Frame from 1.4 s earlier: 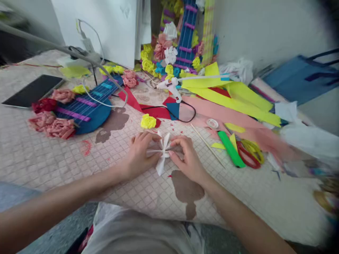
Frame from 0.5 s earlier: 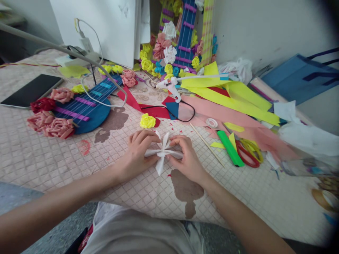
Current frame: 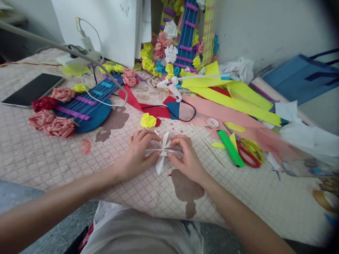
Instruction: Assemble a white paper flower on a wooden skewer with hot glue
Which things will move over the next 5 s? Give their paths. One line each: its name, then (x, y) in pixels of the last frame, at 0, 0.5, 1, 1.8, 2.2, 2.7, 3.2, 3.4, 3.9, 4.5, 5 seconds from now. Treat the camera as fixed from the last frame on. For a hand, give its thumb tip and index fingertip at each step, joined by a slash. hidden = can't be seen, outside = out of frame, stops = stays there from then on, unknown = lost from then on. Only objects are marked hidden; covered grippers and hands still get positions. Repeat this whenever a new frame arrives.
white paper flower: (163, 151) (162, 151) (162, 151) (164, 148) (165, 143) stops
wooden skewer: (207, 145) (207, 145) (207, 145) (207, 145) (207, 145) (209, 141) (185, 149) (181, 150) (178, 152) (173, 161) (172, 163)
left hand: (159, 151)/(161, 143) (154, 146)/(154, 140) (154, 145)/(157, 147) (152, 143)/(156, 144) (163, 124)/(170, 125) (154, 143)/(156, 140) (152, 135)/(156, 136) (154, 149)/(152, 148) (148, 151)/(152, 150) (157, 163)/(163, 160) (161, 164)/(164, 163)
right hand: (171, 154)/(172, 147) (184, 144)/(183, 140) (177, 153)/(175, 154) (180, 152)/(179, 154) (192, 147)/(192, 149) (207, 138)/(207, 140) (188, 152)/(184, 151) (183, 153)/(182, 153) (183, 154)/(179, 152) (179, 161)/(176, 162) (176, 163)/(175, 164)

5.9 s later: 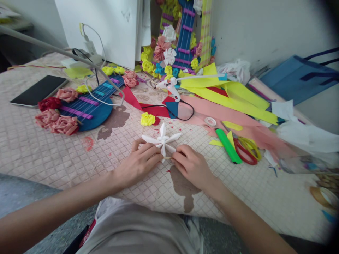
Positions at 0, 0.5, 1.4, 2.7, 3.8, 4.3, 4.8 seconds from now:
wooden skewer: (169, 158) (169, 159) (178, 160) (176, 155) (178, 159) stops
right hand: (174, 159)/(174, 162) (174, 161)/(172, 162) (167, 159)/(168, 162) (166, 160)/(168, 162) stops

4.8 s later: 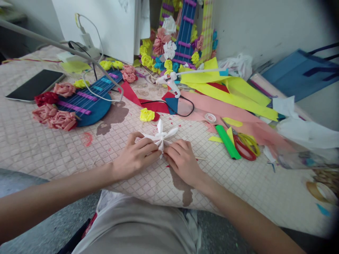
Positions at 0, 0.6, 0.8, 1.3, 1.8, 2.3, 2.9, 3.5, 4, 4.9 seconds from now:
white paper flower: (161, 138) (162, 139) (162, 139) (162, 140) (162, 141) (162, 142) (163, 143) (163, 143) (163, 144) (161, 146)
right hand: (165, 154)/(165, 157) (166, 155)/(164, 156) (166, 155)/(164, 156) (166, 155)/(165, 157) (167, 154)/(165, 155) (167, 153)/(165, 156) (167, 153)/(166, 155) (161, 161)/(168, 164) (160, 162)/(164, 166) (166, 153)/(164, 154)

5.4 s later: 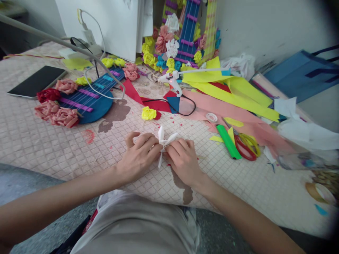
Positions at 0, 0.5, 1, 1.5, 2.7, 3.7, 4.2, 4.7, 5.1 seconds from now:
wooden skewer: (177, 152) (178, 153) (177, 153) (177, 149) (176, 149) (209, 136) (205, 138) stops
white hot glue gun: (173, 80) (173, 80) (173, 80) (173, 80) (173, 80) (173, 80) (172, 77) (184, 69) (190, 127)
right hand: (167, 151)/(167, 154) (168, 151)/(167, 155) (166, 150)/(166, 155) (165, 151)/(165, 155) (169, 152)/(168, 152) (208, 138)/(206, 141) (177, 92)/(181, 88) (184, 85)/(187, 86) (197, 141)/(199, 139)

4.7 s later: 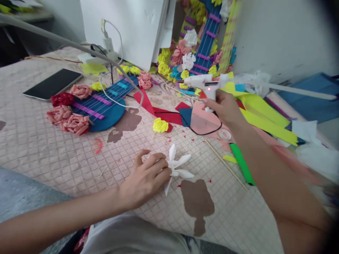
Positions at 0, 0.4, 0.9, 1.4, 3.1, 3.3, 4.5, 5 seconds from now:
white hot glue gun: (208, 86) (216, 154) (210, 163) (207, 164) (207, 118) (190, 94) (187, 97) (187, 97)
left hand: (169, 174)/(171, 174) (168, 174)/(172, 174) (166, 174)/(171, 175) (166, 173)/(172, 175) (170, 171)/(172, 172) (169, 171)/(172, 172) (170, 170)/(172, 170) (168, 169)/(169, 166)
right hand: (202, 100)/(203, 101) (215, 164)/(217, 161) (215, 170)/(210, 170) (211, 171)/(210, 173) (205, 128)/(202, 122) (188, 104)/(188, 102) (181, 171)/(182, 157) (181, 171)/(180, 158)

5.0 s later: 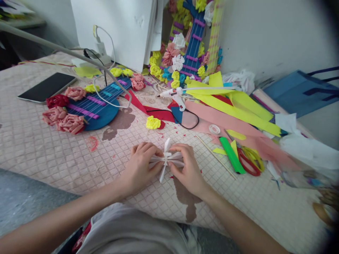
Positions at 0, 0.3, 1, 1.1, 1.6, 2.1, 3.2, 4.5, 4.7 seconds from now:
wooden skewer: (217, 157) (217, 157) (217, 157) (217, 157) (217, 157) (217, 157) (191, 154) (177, 173) (176, 174)
left hand: (161, 162)/(162, 159) (160, 159)/(161, 157) (160, 161)/(160, 152) (158, 162)/(158, 154) (161, 163)/(161, 152) (154, 167)/(152, 165) (153, 151)/(155, 152) (156, 171)/(163, 169) (158, 170)/(165, 170)
right hand: (173, 163)/(171, 151) (172, 163)/(171, 151) (173, 163)/(172, 151) (174, 162)/(172, 151) (173, 164)/(171, 151) (216, 143)/(216, 140) (185, 160)/(186, 158) (180, 170)/(174, 171) (177, 170)/(173, 174)

